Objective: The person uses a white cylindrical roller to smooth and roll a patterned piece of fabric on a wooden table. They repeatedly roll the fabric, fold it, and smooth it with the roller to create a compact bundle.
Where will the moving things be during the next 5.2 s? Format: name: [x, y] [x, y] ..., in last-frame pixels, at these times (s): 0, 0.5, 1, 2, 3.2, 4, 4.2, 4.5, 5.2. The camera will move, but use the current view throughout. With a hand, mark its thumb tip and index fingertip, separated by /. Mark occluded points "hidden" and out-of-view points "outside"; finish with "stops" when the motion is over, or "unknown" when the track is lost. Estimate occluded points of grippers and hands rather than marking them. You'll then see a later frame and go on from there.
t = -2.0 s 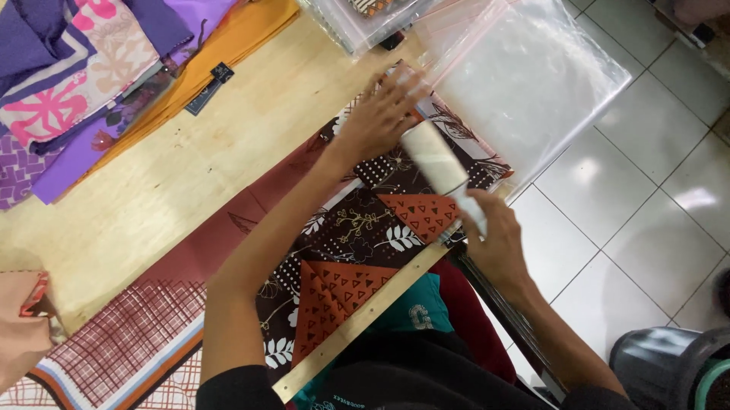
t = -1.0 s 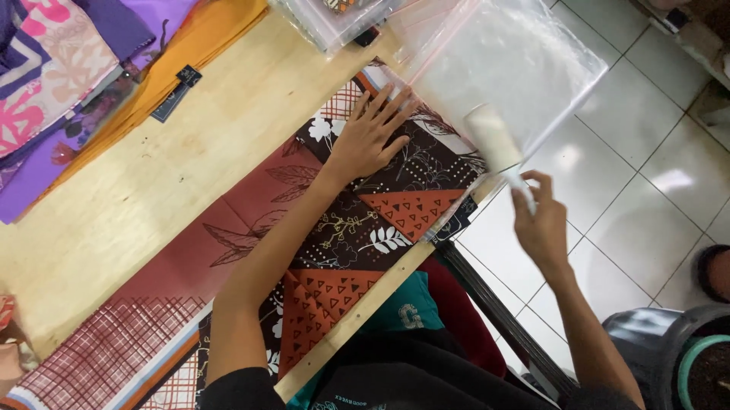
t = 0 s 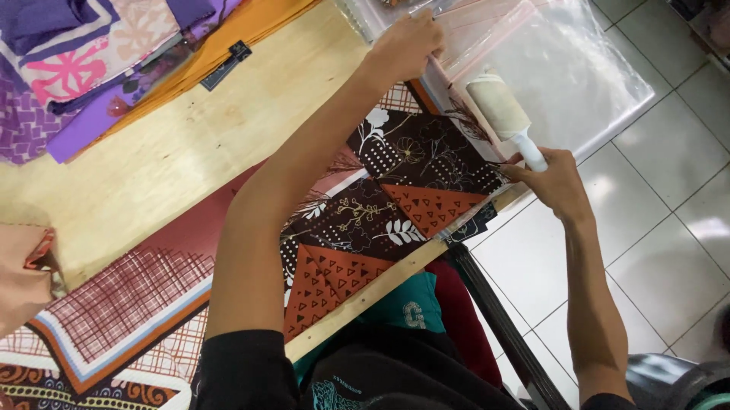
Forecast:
white lint roller: [502, 113] [510, 108] [474, 128] [283, 274] [285, 129] [340, 132] [291, 150] [289, 182] [288, 141]
maroon patterned fabric: [285, 243] [267, 262] [226, 308] [208, 308] [197, 296] [186, 315] [186, 315] [186, 315] [168, 314]
left hand: [419, 52]/[421, 65] [429, 41]/[424, 48] [353, 53]/[360, 60] [230, 187]/[234, 182] [251, 178]/[261, 164] [335, 248]/[273, 196] [322, 235]/[262, 188] [312, 232]/[246, 179] [241, 180]/[237, 180]
right hand: [501, 168]/[506, 166] [505, 175]/[519, 178] [465, 210]/[479, 206] [327, 302]/[334, 292] [324, 144]/[319, 135] [368, 160]/[384, 151] [326, 200]/[334, 175] [330, 215]/[324, 203] [323, 175]/[326, 161]

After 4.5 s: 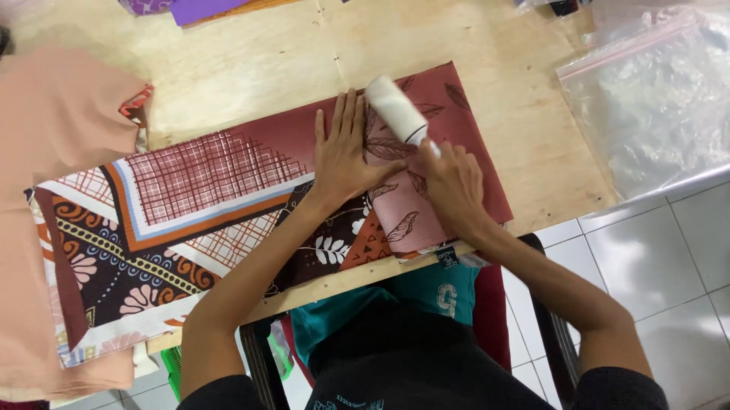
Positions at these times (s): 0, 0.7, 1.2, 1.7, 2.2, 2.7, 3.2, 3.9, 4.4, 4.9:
white lint roller: [400, 114] [427, 67] [433, 78] [406, 116] [452, 98] [445, 169] [435, 189] [452, 173] [436, 187] [462, 192]
maroon patterned fabric: [268, 207] [247, 203] [246, 208] [263, 194] stops
left hand: [410, 169]/[363, 97] [347, 102]/[345, 99] [342, 96]/[346, 83] [413, 169]/[373, 105] [400, 146]/[376, 100] [419, 122]/[437, 97] [424, 146]/[431, 126] [143, 288]/[95, 261] [311, 213]/[306, 156] [411, 238]/[428, 140]
right hand: [429, 160]/[425, 147] [447, 113]/[454, 99] [451, 127]/[456, 108] [427, 164]/[428, 149] [478, 151]/[480, 133] [468, 222]/[470, 206] [450, 243]/[453, 230] [469, 225]/[472, 215] [456, 247]/[462, 230] [480, 251]/[488, 239]

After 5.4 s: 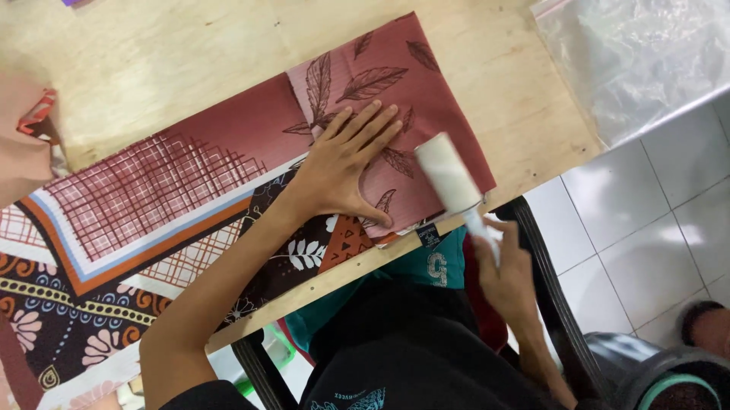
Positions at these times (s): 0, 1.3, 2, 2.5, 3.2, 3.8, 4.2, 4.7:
white lint roller: [452, 179] [397, 219] [416, 166] [344, 139] [365, 220] [403, 181] [404, 258] [340, 81]
left hand: [394, 234]/[403, 124] [439, 154]/[467, 124] [341, 57]/[350, 41] [366, 89]/[368, 95] [356, 108]/[363, 99] [372, 112]/[367, 87] [379, 147]/[378, 91] [367, 164]/[316, 79]
right hand: [472, 241]/[480, 225] [431, 283]/[432, 255] [457, 224]/[465, 196] [402, 145]/[389, 123] [427, 217]/[409, 202] [463, 191]/[449, 169] [460, 252]/[441, 235] [390, 128]/[385, 108]

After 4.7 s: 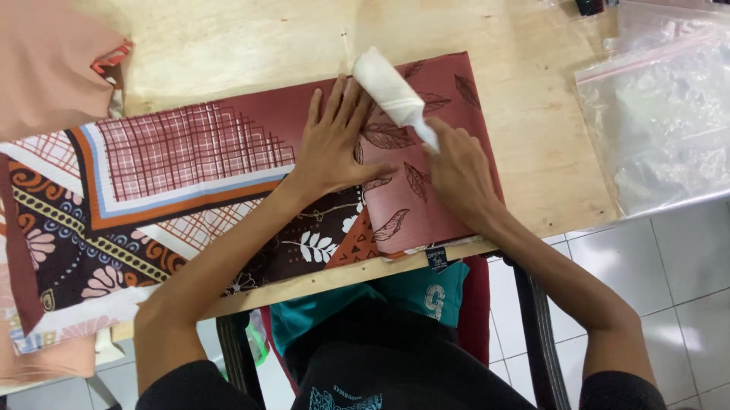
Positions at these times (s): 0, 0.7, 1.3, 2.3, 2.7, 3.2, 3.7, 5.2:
white lint roller: [392, 92] [483, 65] [512, 86] [487, 248] [401, 194] [403, 199] [426, 224] [510, 200]
left hand: [398, 172]/[372, 85] [399, 176]/[372, 89] [424, 96]/[453, 63] [477, 119]/[501, 88] [445, 125]/[463, 92] [443, 126]/[461, 92] [443, 125]/[462, 95] [425, 238]/[429, 150]
right hand: [427, 145]/[427, 126] [491, 126]/[499, 102] [549, 125]/[550, 108] [540, 234]/[544, 231] [446, 197]/[458, 192] [448, 201]/[468, 201] [478, 226]/[485, 223] [511, 263]/[521, 250]

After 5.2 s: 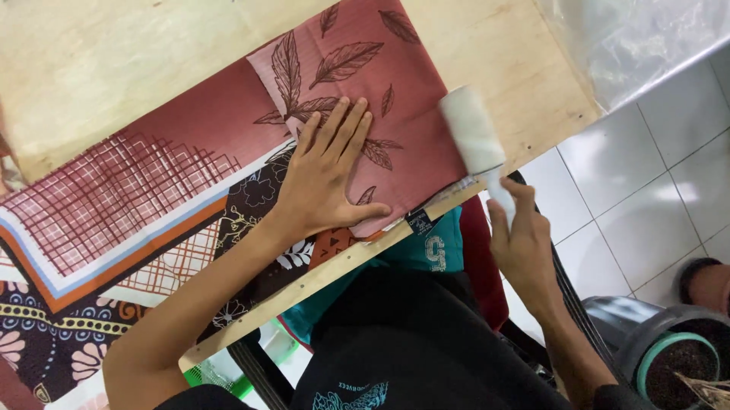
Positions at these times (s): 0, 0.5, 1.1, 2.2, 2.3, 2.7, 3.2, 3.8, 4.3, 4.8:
white lint roller: [476, 137] [481, 149] [514, 121] [433, 85] [436, 125] [464, 142] [352, 125] [356, 116] [354, 118] [396, 77]
left hand: [395, 211]/[370, 112] [395, 212]/[370, 112] [401, 236]/[413, 176] [372, 31]/outside [374, 30]/outside [386, 26]/outside [65, 301]/outside outside outside [68, 183]/outside
right hand: [493, 204]/[500, 186] [500, 216]/[508, 195] [521, 193]/[534, 171] [493, 87]/[493, 82] [492, 122]/[491, 114] [505, 151]/[511, 141] [405, 140]/[420, 126] [406, 135]/[428, 126] [405, 138]/[426, 128] [451, 111]/[452, 98]

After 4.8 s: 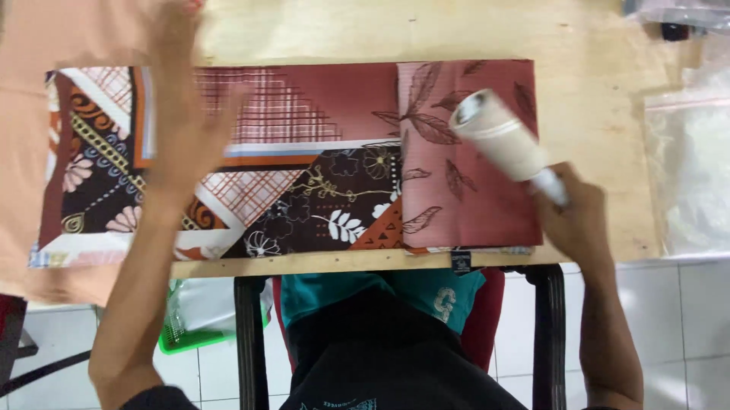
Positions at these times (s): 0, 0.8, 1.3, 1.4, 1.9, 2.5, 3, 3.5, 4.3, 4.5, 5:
white lint roller: [503, 140] [510, 243] [519, 219] [521, 212] [495, 217] [529, 220] [497, 172] [436, 159] [452, 250] [523, 202] [602, 82]
maroon patterned fabric: [294, 162] [294, 162] [294, 162] [294, 162] [294, 162] [294, 162] [294, 162] [294, 162] [294, 162] [294, 162] [280, 153]
left hand: [251, 80]/[197, 8] [530, 130]/[563, 105] [549, 110]/[580, 73] [537, 102]/[560, 66] [448, 246]/[481, 155] [447, 245]/[480, 153] [458, 84]/[476, 78] [461, 130]/[486, 123] [454, 133]/[489, 118] [469, 129]/[492, 123] [507, 98]/[543, 94]
right hand: [535, 189]/[542, 179] [551, 265]/[567, 269] [548, 280]/[549, 264] [538, 284]/[545, 260] [503, 291]/[516, 267] [528, 293]/[547, 271] [530, 232]/[537, 203] [489, 176]/[480, 161] [516, 249]/[506, 242] [579, 228]/[572, 209] [610, 141]/[623, 136]

